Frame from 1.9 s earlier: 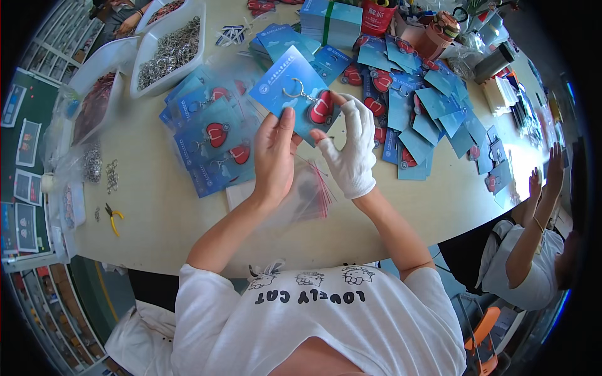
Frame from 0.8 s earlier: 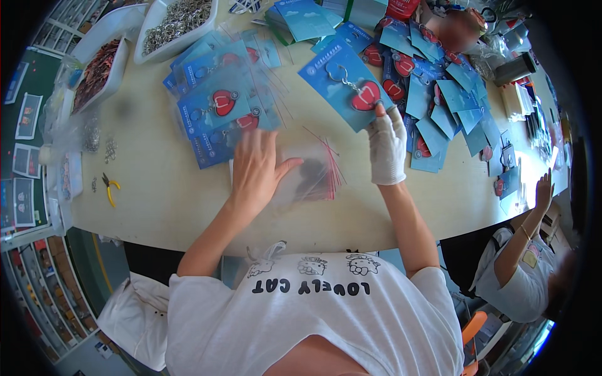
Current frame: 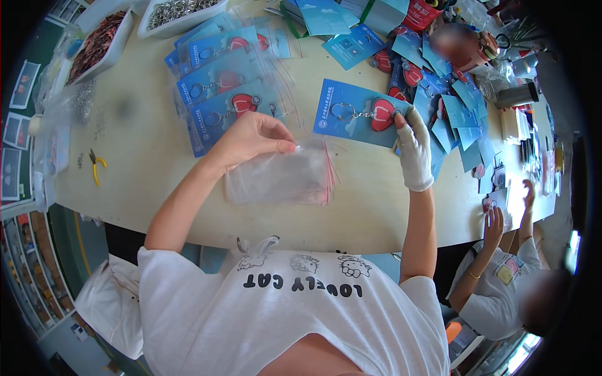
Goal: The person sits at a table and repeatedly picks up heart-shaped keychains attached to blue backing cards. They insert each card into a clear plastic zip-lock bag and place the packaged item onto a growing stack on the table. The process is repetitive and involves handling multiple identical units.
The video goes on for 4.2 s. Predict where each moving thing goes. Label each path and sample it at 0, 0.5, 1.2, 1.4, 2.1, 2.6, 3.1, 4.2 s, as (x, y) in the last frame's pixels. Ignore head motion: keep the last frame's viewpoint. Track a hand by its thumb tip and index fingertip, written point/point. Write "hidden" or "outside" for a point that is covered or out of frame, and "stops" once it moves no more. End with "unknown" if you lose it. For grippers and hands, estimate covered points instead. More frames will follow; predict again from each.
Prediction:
blue card with red heart keychain: (362, 114) (360, 145) (303, 178) (302, 188) (256, 127) (222, 82) stops
clear plastic bag: (279, 172) (275, 175) (302, 179) (307, 186) (257, 121) (225, 81) stops
blue card with red heart keychain: hidden hidden hidden hidden (456, 127) (476, 128) (391, 113) (377, 91)
left hand: (293, 150)/(290, 146) (311, 150)/(307, 142) (322, 164)/(323, 153) (322, 174)/(324, 162) (278, 61)/(286, 39) (392, 83)/(393, 72) (376, 98)/(380, 101) (306, 142)/(296, 112)
right hand: (398, 121)/(392, 109) (397, 135)/(392, 111) (350, 169)/(345, 162) (350, 180)/(344, 172) (458, 116)/(470, 121) (493, 131)/(495, 117) (410, 99)/(400, 80) (388, 122)/(381, 117)

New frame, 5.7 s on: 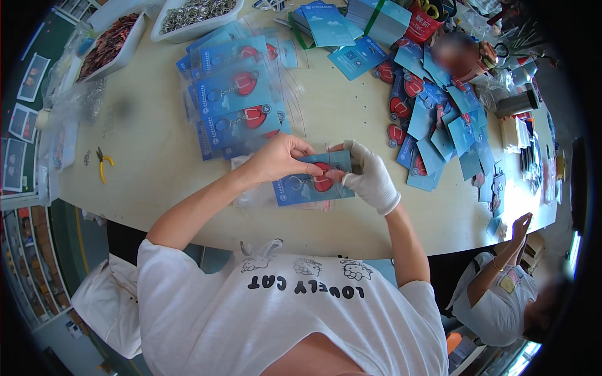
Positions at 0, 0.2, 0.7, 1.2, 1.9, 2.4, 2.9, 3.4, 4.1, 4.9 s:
blue card with red heart keychain: (313, 179) (312, 173) (298, 197) (232, 83) (239, 84) stops
clear plastic bag: (306, 180) (308, 174) (304, 195) (236, 82) (242, 83) stops
blue card with red heart keychain: hidden hidden hidden (451, 122) (482, 140) (416, 124) (357, 80) (334, 87) (370, 124) (361, 161)
clear plastic bag: hidden hidden hidden (306, 179) (306, 179) (306, 179) (306, 179) (306, 179) (291, 178) (282, 182)
left hand: (319, 172)/(318, 165) (314, 169)/(310, 161) (325, 196)/(332, 175) (255, 63)/(255, 47) (311, 91)/(315, 78) (409, 109)/(402, 118) (340, 73)/(351, 86) (320, 83)/(332, 76) (302, 177)/(295, 161) (314, 168)/(310, 166)
right hand: (335, 172)/(338, 149) (348, 166)/(351, 160) (344, 196)/(338, 186) (457, 134)/(459, 142) (491, 153)/(492, 150) (429, 121)/(426, 112) (356, 115)/(369, 100) (365, 133)/(377, 115) (394, 139)/(389, 136) (392, 153)/(388, 148)

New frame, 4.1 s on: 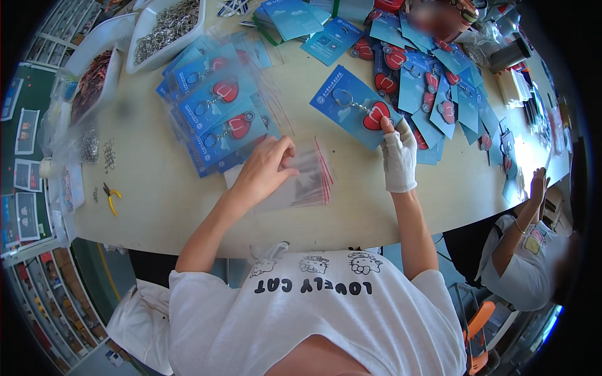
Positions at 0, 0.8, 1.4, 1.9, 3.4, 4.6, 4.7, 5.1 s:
blue card with red heart keychain: (356, 107) (353, 148) (312, 170) (281, 171) (201, 105) stops
clear plastic bag: (287, 179) (276, 185) (308, 173) (285, 171) (203, 104) stops
blue card with red heart keychain: hidden hidden hidden hidden (323, 87) (359, 121) (359, 118) (350, 128)
left hand: (299, 175)/(289, 160) (306, 164)/(303, 163) (314, 166)/(311, 161) (286, 165)/(284, 157) (330, 108)/(331, 96) (276, 155)/(281, 142) (277, 155)/(278, 145) (288, 154)/(287, 151)
right hand: (385, 117)/(380, 115) (385, 133)/(380, 128) (348, 152)/(345, 141) (401, 141)/(398, 132) (360, 138)/(369, 125) (390, 127)/(385, 124) (392, 124)/(386, 121) (382, 124)/(377, 115)

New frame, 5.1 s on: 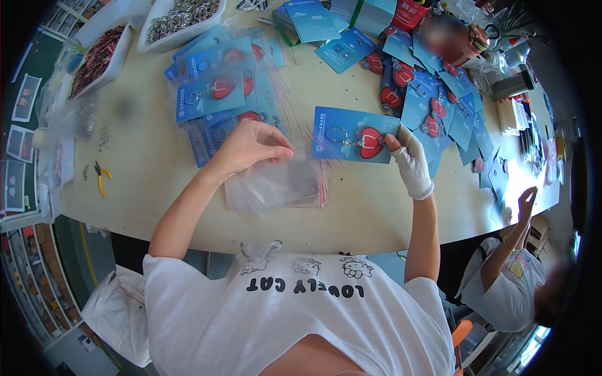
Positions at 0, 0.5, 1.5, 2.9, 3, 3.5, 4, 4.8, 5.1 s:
blue card with red heart keychain: (356, 135) (358, 139) (303, 160) (207, 78) stops
clear plastic bag: (273, 180) (272, 178) (285, 170) (210, 76) stops
blue card with red heart keychain: (432, 139) (432, 139) (432, 139) (429, 143) (408, 136) (328, 103) (374, 124) (355, 121) (360, 111)
clear plastic bag: hidden hidden hidden (291, 183) (291, 183) (291, 183) (291, 183) (279, 176) (277, 178)
left hand: (291, 153)/(289, 150) (298, 151)/(296, 149) (303, 159)/(300, 152) (357, 107)/(367, 127) (370, 111)/(385, 134) (325, 109)/(330, 104) (291, 173)/(284, 145) (283, 159)/(288, 145) (284, 157)/(285, 150)
right hand: (385, 136)/(380, 126) (392, 134)/(386, 124) (331, 151)/(329, 136) (430, 161)/(436, 140) (412, 171)/(412, 153) (345, 136)/(340, 128) (406, 140)/(393, 147) (389, 127)/(382, 131) (392, 121)/(382, 126)

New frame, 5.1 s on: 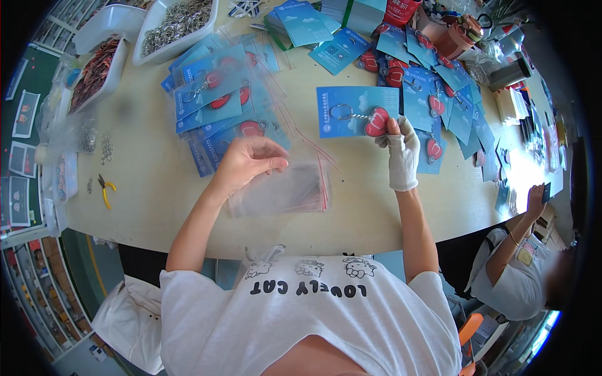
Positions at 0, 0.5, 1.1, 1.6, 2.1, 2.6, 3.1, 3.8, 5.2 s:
blue card with red heart keychain: (357, 112) (338, 147) (299, 184) (299, 189) (205, 99) (206, 90) stops
clear plastic bag: (277, 184) (273, 192) (292, 189) (299, 187) (209, 98) (209, 88) stops
blue card with red heart keychain: (419, 99) (419, 99) (419, 99) (419, 99) (421, 95) (425, 71) (359, 68) (331, 82) (358, 122)
left hand: (285, 163)/(286, 155) (297, 164)/(298, 160) (306, 173)/(307, 166) (307, 172)/(309, 165) (220, 81)/(220, 71) (349, 29)/(382, 54) (333, 45)/(346, 46) (294, 65)/(314, 58) (293, 179)/(284, 163)
right hand: (390, 120)/(381, 126) (366, 140)/(364, 137) (335, 163)/(336, 160) (335, 175)/(327, 161) (402, 117)/(417, 97) (435, 104)/(440, 89) (348, 115)/(364, 91) (356, 102)/(366, 85) (385, 129)/(385, 125)

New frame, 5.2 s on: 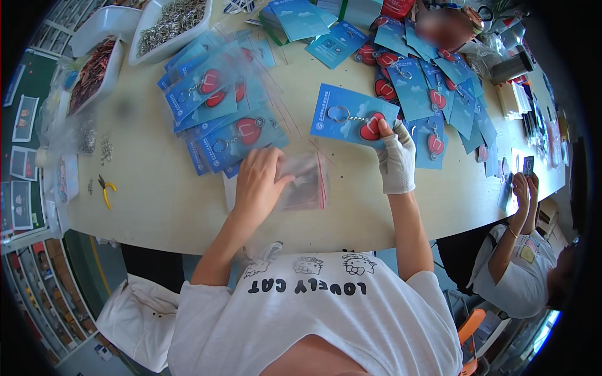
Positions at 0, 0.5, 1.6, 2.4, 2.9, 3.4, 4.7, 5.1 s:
blue card with red heart keychain: (355, 117) (364, 124) (303, 203) (237, 136) (199, 98) stops
clear plastic bag: (287, 183) (281, 183) (299, 202) (237, 134) (202, 95) stops
blue card with red heart keychain: (410, 86) (410, 86) (410, 86) (410, 82) (442, 62) (347, 79) (358, 105) (358, 114)
left hand: (290, 176)/(281, 159) (293, 174)/(289, 172) (316, 189)/(320, 177) (261, 60)/(264, 39) (349, 59)/(368, 73) (328, 56)/(339, 60) (297, 177)/(294, 152) (292, 174)/(288, 166)
right hand: (384, 123)/(384, 118) (393, 120)/(391, 116) (345, 183)/(342, 176) (394, 104)/(428, 78) (397, 84)/(475, 69) (330, 128)/(388, 76) (385, 116)/(379, 117) (386, 122)/(381, 119)

